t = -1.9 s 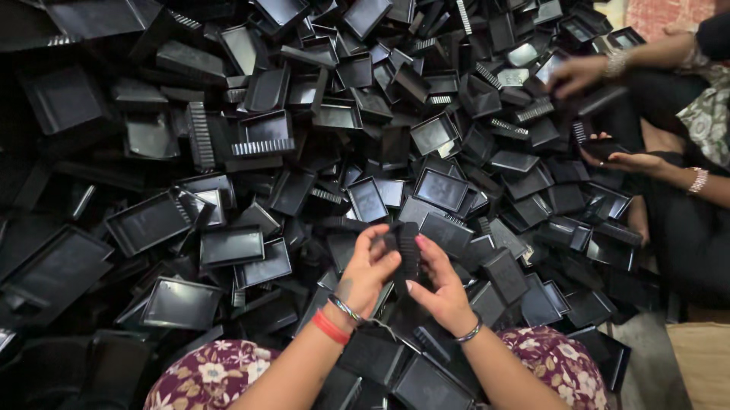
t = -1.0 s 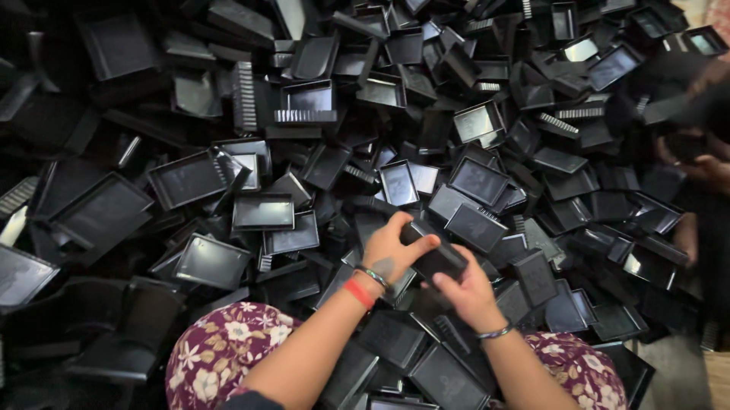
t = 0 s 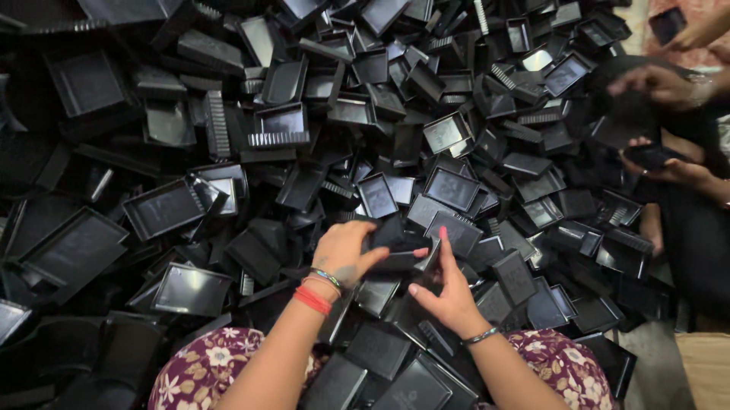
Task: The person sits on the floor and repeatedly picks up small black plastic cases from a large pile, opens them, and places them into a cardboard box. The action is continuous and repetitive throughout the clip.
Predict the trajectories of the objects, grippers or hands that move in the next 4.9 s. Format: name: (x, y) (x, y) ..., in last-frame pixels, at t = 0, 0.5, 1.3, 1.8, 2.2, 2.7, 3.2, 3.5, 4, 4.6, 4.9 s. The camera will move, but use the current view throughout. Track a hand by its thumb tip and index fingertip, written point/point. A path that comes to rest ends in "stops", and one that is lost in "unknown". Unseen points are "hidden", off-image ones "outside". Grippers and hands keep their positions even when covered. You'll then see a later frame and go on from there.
black ribbed plastic case: (396, 262) (455, 242) (432, 231) (417, 247) (416, 255) (415, 258) (399, 261) (399, 261) (399, 261) hidden hidden
black plastic case lid: hidden (401, 233) (390, 227) (400, 249) hidden hidden hidden hidden hidden hidden hidden
black ribbed plastic case: hidden hidden hidden hidden hidden hidden hidden (416, 268) (433, 255) (404, 262) (407, 265)
left hand: (389, 255)/(376, 231) (389, 252)/(387, 238) (386, 243)/(364, 207) (410, 271)/(398, 219) (414, 279)/(406, 223) (402, 243)/(393, 243) (358, 229)/(350, 212) (419, 267)/(418, 265) (298, 88)/(273, 69) (393, 287)/(366, 225) (397, 291)/(359, 226)
right hand: (412, 288)/(444, 228) (440, 263)/(457, 225) (437, 246)/(435, 228) (422, 269)/(416, 244) (424, 267)/(419, 239) (426, 266)/(423, 248) (429, 251)/(421, 247) (407, 287)/(428, 236) (438, 249)/(426, 233) (420, 276)/(408, 248) (416, 279)/(407, 253)

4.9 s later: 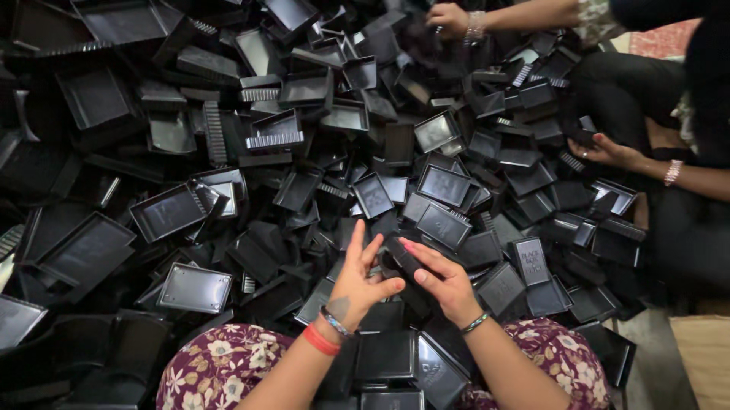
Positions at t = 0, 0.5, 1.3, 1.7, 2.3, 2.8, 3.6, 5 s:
black ribbed plastic case: (407, 262) (406, 274) (405, 272) (394, 260) (384, 258) hidden hidden hidden
black plastic case: hidden hidden hidden hidden hidden (384, 249) (432, 258) (384, 259)
left hand: (398, 286)/(359, 226) (394, 280)/(360, 223) (395, 280)/(364, 226) (371, 249)/(369, 233) (265, 240)/(233, 232) (358, 246)/(357, 220) (399, 284)/(389, 232) (335, 235)/(329, 229)
right hand: (416, 274)/(406, 250) (415, 279)/(404, 252) (414, 276)/(401, 253) (405, 285)/(406, 254) (419, 291)/(409, 276) (429, 275)/(406, 240) (442, 285)/(433, 249) (425, 241)/(435, 213)

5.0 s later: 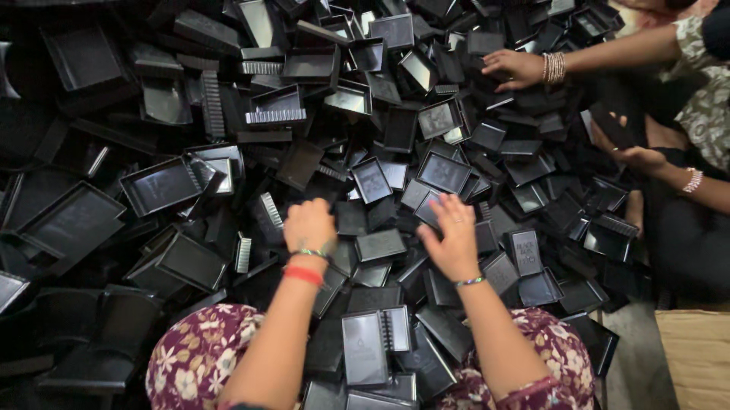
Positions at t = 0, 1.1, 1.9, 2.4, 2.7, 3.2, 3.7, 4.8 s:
black ribbed plastic case: hidden (417, 219) (395, 253) (417, 266) (427, 264) (381, 243) (381, 243) hidden
black ribbed plastic case: hidden hidden hidden hidden hidden (427, 281) (448, 242) (404, 260)
left hand: (330, 219)/(324, 213) (353, 218)/(345, 216) (392, 272)/(372, 215) (416, 283)/(407, 260) (422, 283)/(417, 258) (344, 202)/(344, 200) (361, 185)/(352, 177) (388, 269)/(384, 227)
right hand: (421, 228)/(432, 200) (414, 235)/(416, 210) (408, 272)/(397, 248) (452, 240)/(440, 248) (459, 227)/(440, 247) (421, 236)/(416, 245) (460, 227)/(448, 208) (425, 272)/(402, 245)

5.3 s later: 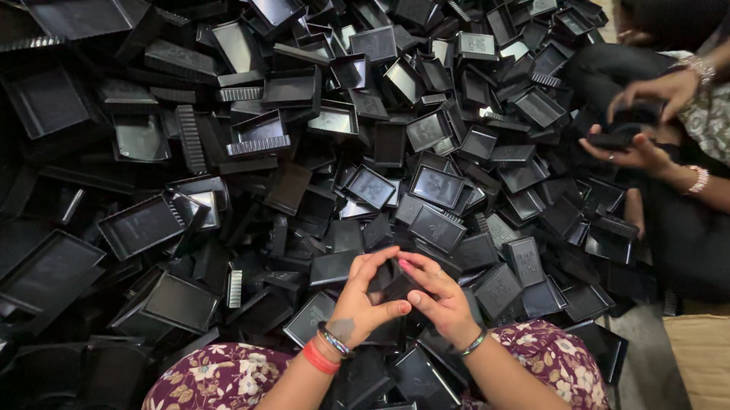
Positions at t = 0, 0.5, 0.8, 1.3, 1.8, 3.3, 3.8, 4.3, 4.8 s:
black ribbed plastic case: (390, 282) (388, 284) (407, 260) (369, 295) (369, 295) hidden hidden hidden hidden
black plastic case: hidden hidden hidden hidden hidden (430, 249) (413, 265) (427, 248) (408, 264)
left hand: (409, 310)/(392, 248) (406, 304)/(394, 253) (390, 270)/(379, 245) (307, 223)/(278, 206) (329, 241)/(307, 205) (389, 338)/(398, 303) (307, 239)/(308, 230) (361, 207)/(359, 206) (373, 279)/(372, 265)
right hand: (412, 298)/(402, 266) (412, 303)/(397, 272) (420, 281)/(420, 249) (431, 253)/(412, 249) (399, 281)/(397, 255) (447, 244)/(437, 226) (429, 258)/(413, 243) (450, 243)/(418, 232) (420, 265)/(410, 243)

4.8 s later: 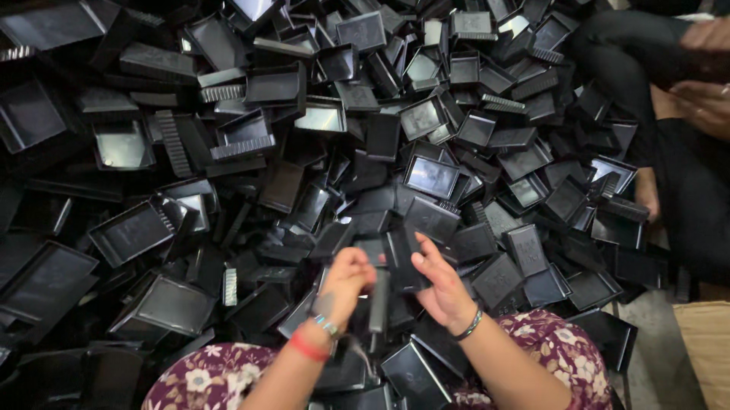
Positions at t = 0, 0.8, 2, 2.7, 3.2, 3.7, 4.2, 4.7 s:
black plastic case: (405, 256) (410, 254) (388, 263) (403, 314) (419, 364) stops
black plastic case: hidden hidden hidden hidden hidden (430, 264) (414, 257) (393, 263)
left hand: (371, 272)/(371, 258) (390, 260)/(369, 223) (394, 273)/(372, 232) (307, 208)/(292, 205) (360, 226)/(348, 218) (283, 244)/(285, 234) (323, 222)/(308, 217) (390, 290)/(395, 220)
right hand: (416, 257)/(407, 235) (426, 262)/(420, 234) (407, 284)/(408, 246) (428, 261)/(413, 255) (414, 265)/(418, 228) (447, 249)/(434, 222) (417, 281)/(427, 228) (417, 274)/(413, 240)

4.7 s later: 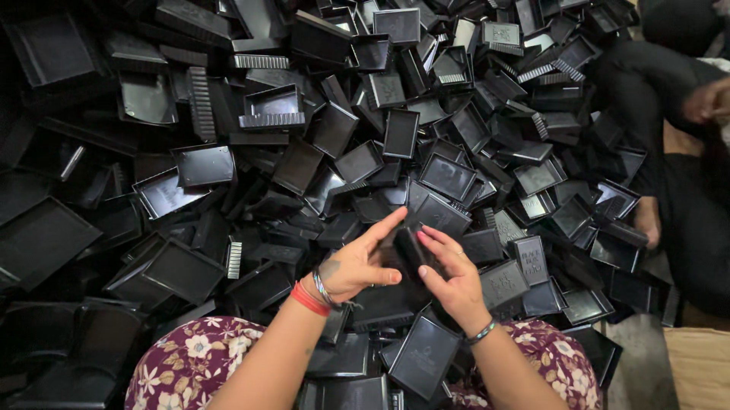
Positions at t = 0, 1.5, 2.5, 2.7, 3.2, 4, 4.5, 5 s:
black plastic case: (412, 253) (405, 277) (416, 350) (416, 350) (416, 350) hidden hidden hidden
black ribbed plastic case: hidden hidden (418, 265) (456, 231) (422, 235) (429, 223) (409, 245) (438, 280)
left hand: (399, 281)/(409, 214) (393, 230)/(389, 247) (413, 246)/(406, 240) (411, 210)/(396, 196) (377, 215)/(368, 189) (415, 244)/(395, 203) (414, 242)/(390, 225) (358, 225)/(341, 207)
right hand: (421, 271)/(421, 236) (407, 301)/(412, 280) (420, 276)/(429, 231) (433, 247)/(453, 215) (409, 260)/(436, 213) (435, 240)/(436, 214) (409, 275)/(413, 247) (477, 227)/(450, 233)

